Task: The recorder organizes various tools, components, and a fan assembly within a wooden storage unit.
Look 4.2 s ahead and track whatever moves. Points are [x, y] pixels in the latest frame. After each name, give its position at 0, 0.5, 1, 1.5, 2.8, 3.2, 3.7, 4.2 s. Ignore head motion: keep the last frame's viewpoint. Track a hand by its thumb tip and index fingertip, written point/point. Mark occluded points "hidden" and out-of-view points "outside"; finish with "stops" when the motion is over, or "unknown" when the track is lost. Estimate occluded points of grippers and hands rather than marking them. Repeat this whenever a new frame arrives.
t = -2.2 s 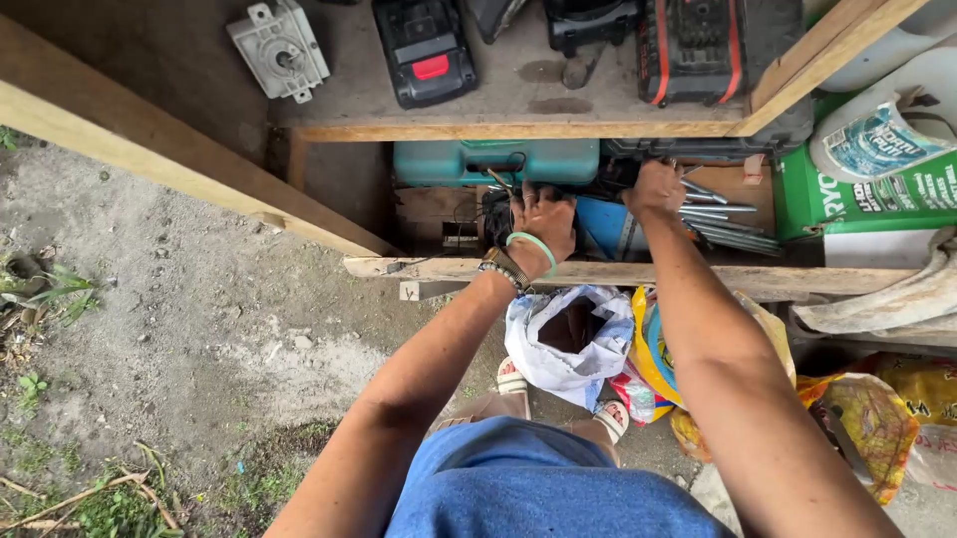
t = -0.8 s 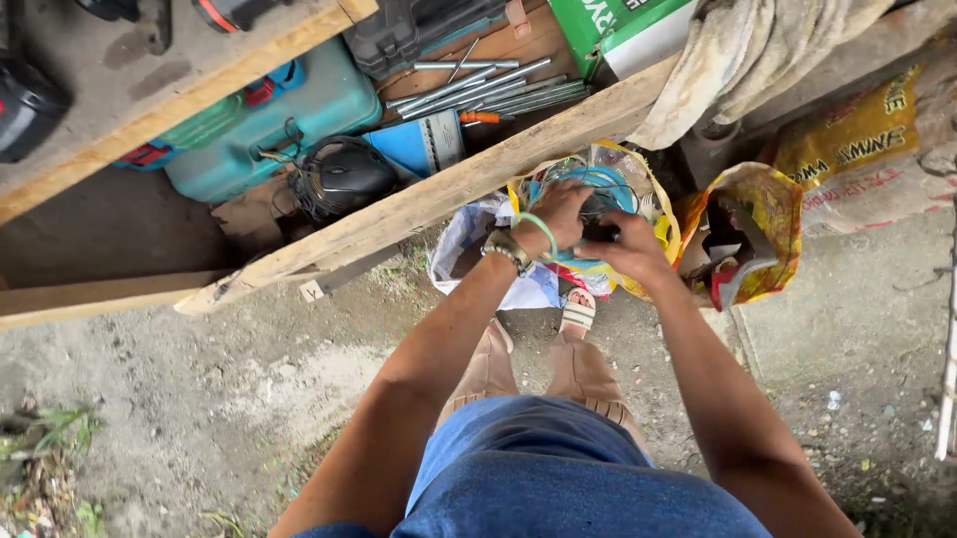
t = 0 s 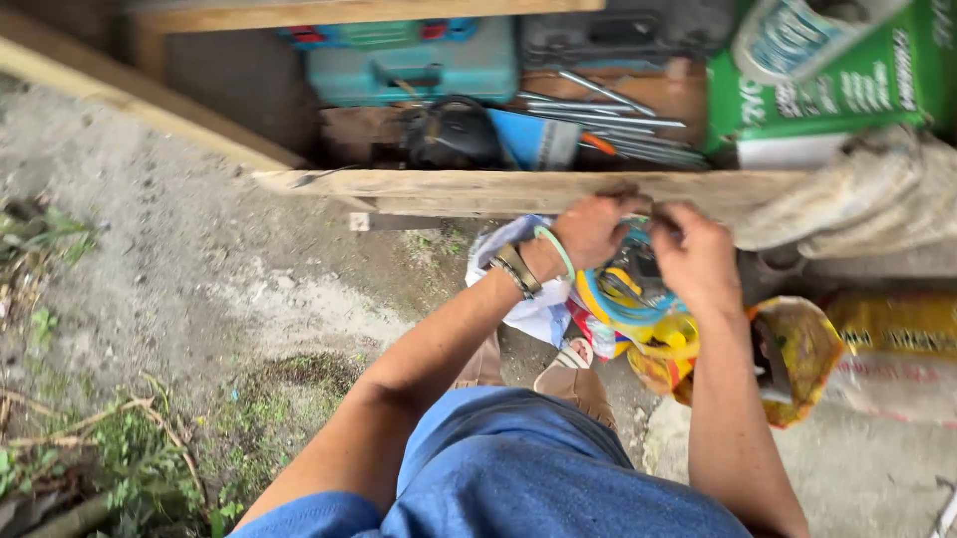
black wired computer mouse: [462, 138] [454, 137] [478, 154] [524, 151] [493, 286] [576, 241] [591, 293] [666, 296]
left hand: [624, 229]/[650, 205] [395, 151]/[405, 132] [444, 152]/[443, 99] [485, 179]/[497, 158] [448, 109]/[464, 117] [497, 229]/[498, 230] [587, 258]/[597, 273] [626, 309]/[647, 289]
right hand: [646, 234]/[653, 213] [453, 164]/[466, 120] [484, 161]/[471, 126] [566, 118]/[519, 114] [574, 296]/[462, 253] [552, 230]/[606, 168] [578, 284]/[597, 266] [653, 273]/[663, 271]

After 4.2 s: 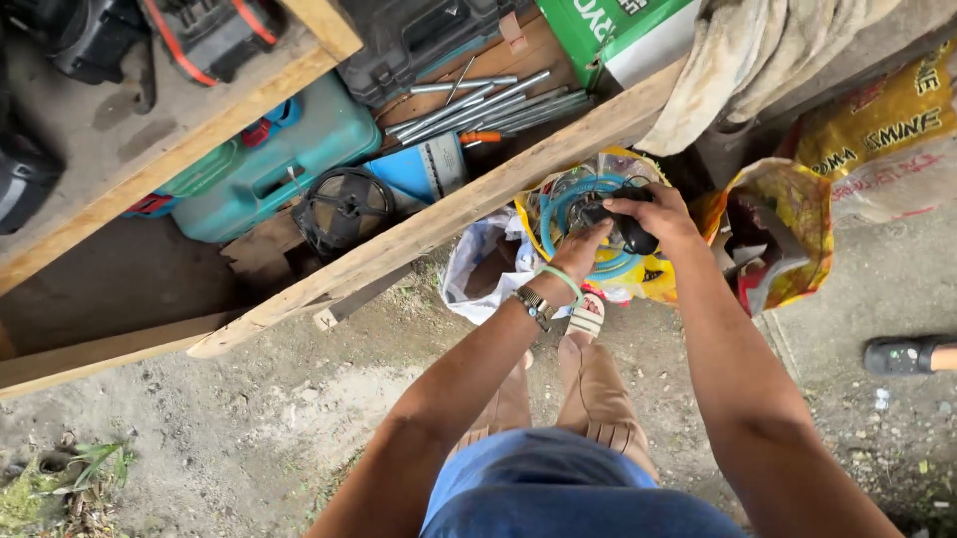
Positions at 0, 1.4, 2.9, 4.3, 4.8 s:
round black spoked reel: [347, 206] [302, 185] [253, 213] stops
blue-handled wide brush: [420, 169] [420, 169] [407, 156] [364, 187] [364, 187]
bunch of silver metal rods: [486, 109] [486, 109] [486, 109] [394, 112] [393, 116]
orange flexible shaft: [480, 138] [480, 138] [480, 138] [426, 128] [406, 127]
left hand: [603, 251]/[615, 222] [341, 197]/[323, 166] [328, 212]/[324, 206] [426, 172]/[421, 162] [430, 176]/[425, 160]
right hand: [610, 205]/[621, 198] [348, 211]/[348, 181] [421, 164]/[457, 103] [506, 104]/[504, 93] [494, 91]/[470, 78]

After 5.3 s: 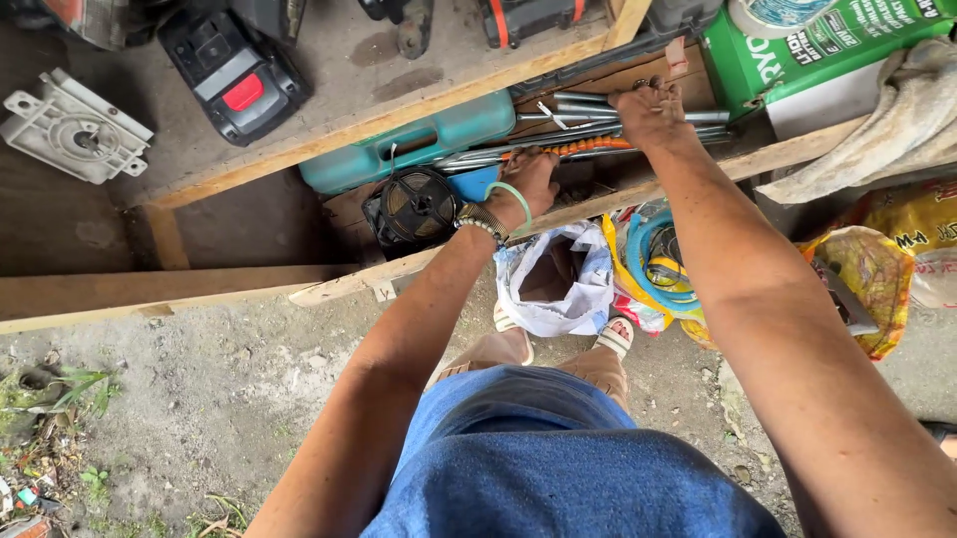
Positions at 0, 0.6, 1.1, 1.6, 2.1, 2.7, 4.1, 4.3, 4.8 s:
round black spoked reel: [417, 203] [377, 215] [412, 212] [424, 201] [441, 193] [513, 184] [494, 225] [491, 224] [491, 212]
bunch of silver metal rods: [586, 134] [576, 175] stops
orange flexible shaft: [580, 146] [559, 148] stops
left hand: [555, 190]/[554, 168] [439, 193]/[431, 176] [423, 198]/[412, 171] [439, 168]/[445, 144] [446, 150]/[449, 131] [500, 153]/[500, 140] [498, 178]/[514, 157] [492, 179]/[507, 157] [489, 164]/[496, 149]
right hand: [624, 109]/[613, 92] [519, 167]/[519, 153] [466, 189]/[471, 164] [485, 145]/[477, 137] [500, 143]/[487, 134] [539, 138]/[536, 132] [551, 171]/[538, 156] [552, 164]/[540, 156] [551, 169]/[546, 163]

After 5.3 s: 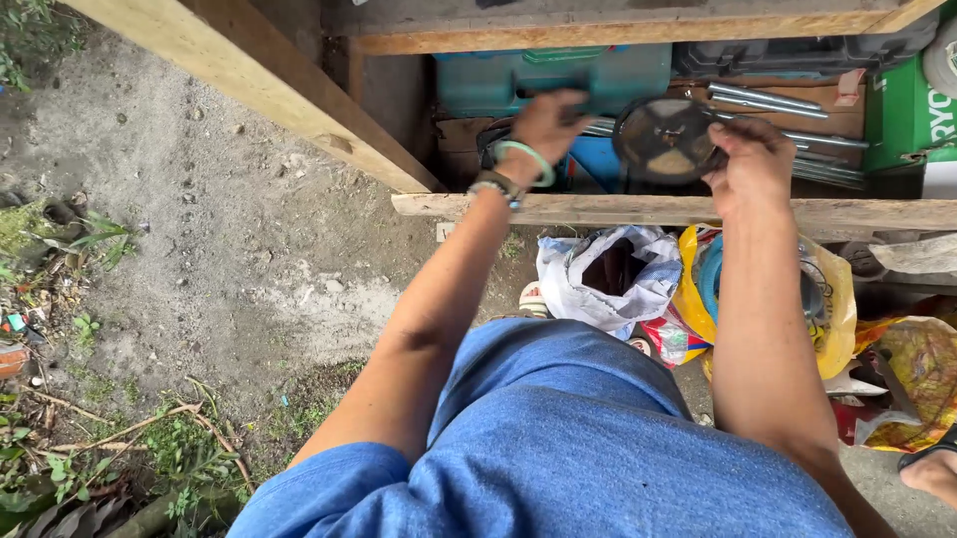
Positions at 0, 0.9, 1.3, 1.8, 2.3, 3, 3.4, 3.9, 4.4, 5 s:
round black spoked reel: [668, 140] [596, 158] [586, 149] [573, 136] stops
black square fan: [496, 146] [518, 149] [485, 139] [494, 132] stops
black battery with red button: outside outside outside outside outside [698, 276] [703, 282] [717, 269] [718, 268] [729, 286]
left hand: [592, 123]/[583, 98] [539, 143]/[535, 121] [560, 142]/[540, 108] outside outside [700, 245]/[689, 233] [679, 287]/[691, 257] [686, 301]/[695, 269] [690, 302]/[691, 299] [795, 154]/[836, 110]
right hand: [711, 127]/[721, 122] [635, 151]/[644, 138] [571, 145]/[582, 121] outside outside [693, 270]/[688, 273] [700, 303]/[749, 283] [696, 286]/[754, 272] [698, 288]/[761, 271] [793, 145]/[802, 92]

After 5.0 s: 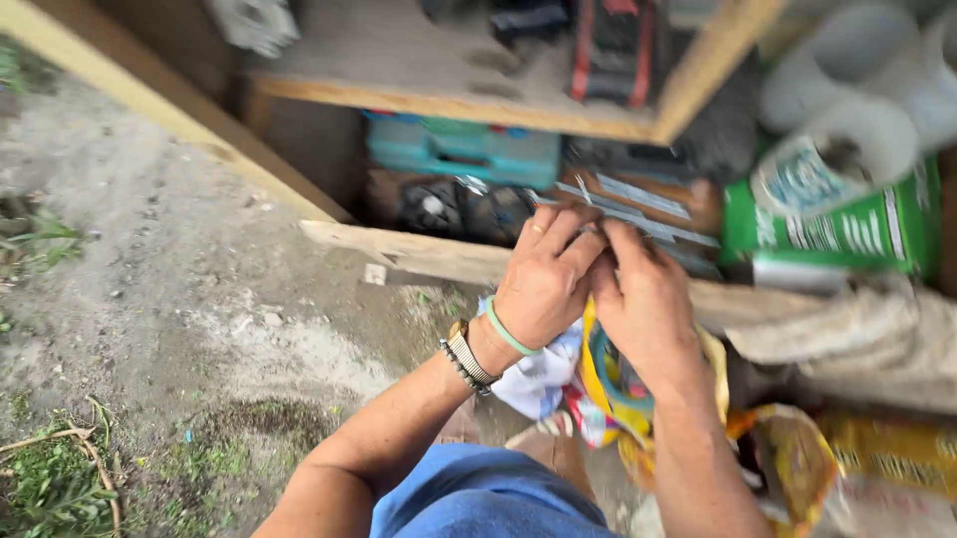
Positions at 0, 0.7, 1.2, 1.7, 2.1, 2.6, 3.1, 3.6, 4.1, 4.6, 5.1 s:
black battery with red button: [628, 364] [585, 391] stops
white and clear timer switch: [254, 21] [254, 21] [254, 21] [352, 106] [346, 76] [377, 92] [327, 76] [333, 69] [329, 60] [325, 50] [321, 41]
toy pistol with reddish grip: outside outside outside outside outside outside outside outside outside [340, 17] [388, 79]
left hand: [590, 263]/[604, 236] [400, 145]/[411, 113] [287, 192]/[224, 124] [272, 158]/[259, 106] [302, 128]/[221, 48] [308, 150]/[240, 58] [292, 107]/[215, 59] [288, 101]/[211, 46] outside outside [292, 21]/[329, 32]
right hand: [598, 256]/[600, 220] [549, 91]/[607, 18] [243, 95]/[187, 8] [297, 152]/[280, 96] [339, 146]/[310, 110] [325, 67]/[322, 35] outside [330, 27]/outside outside [345, 106]/[277, 48] [365, 222]/[314, 199]

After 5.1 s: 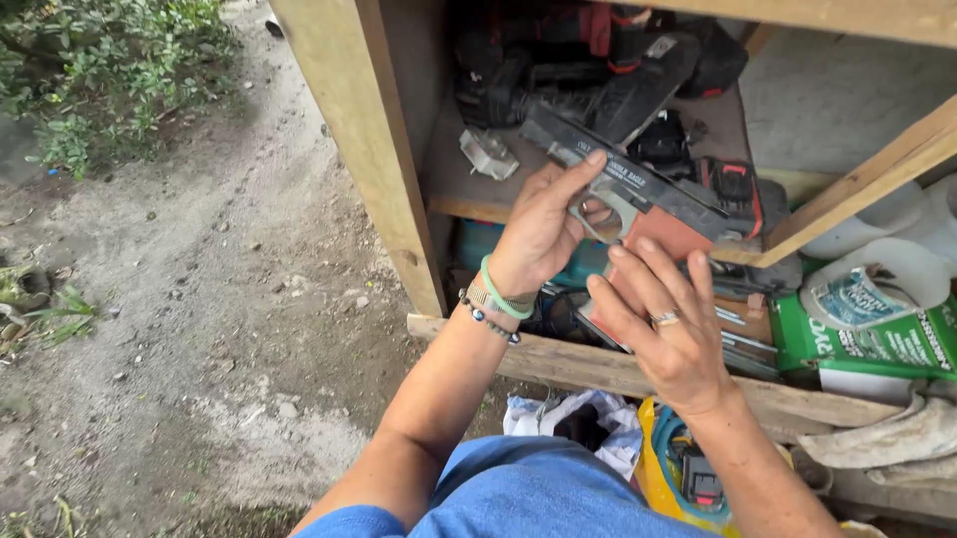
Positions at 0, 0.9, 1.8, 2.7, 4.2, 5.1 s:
white and clear timer switch: [487, 152] [487, 152] [487, 152] [487, 152] [635, 267] [655, 261]
toy pistol with reddish grip: [636, 202] [818, 427] [709, 469] hidden hidden hidden
left hand: [592, 157]/[608, 167] [787, 435]/[791, 401] [649, 497]/[645, 494] [582, 278]/[587, 248] [611, 233]/[656, 265] [659, 295]/[648, 246]
right hand: [608, 302]/[597, 279] [818, 479]/[826, 452] [696, 499]/[687, 480] [638, 300]/[642, 276] [660, 288]/[670, 260] [676, 280]/[682, 255]

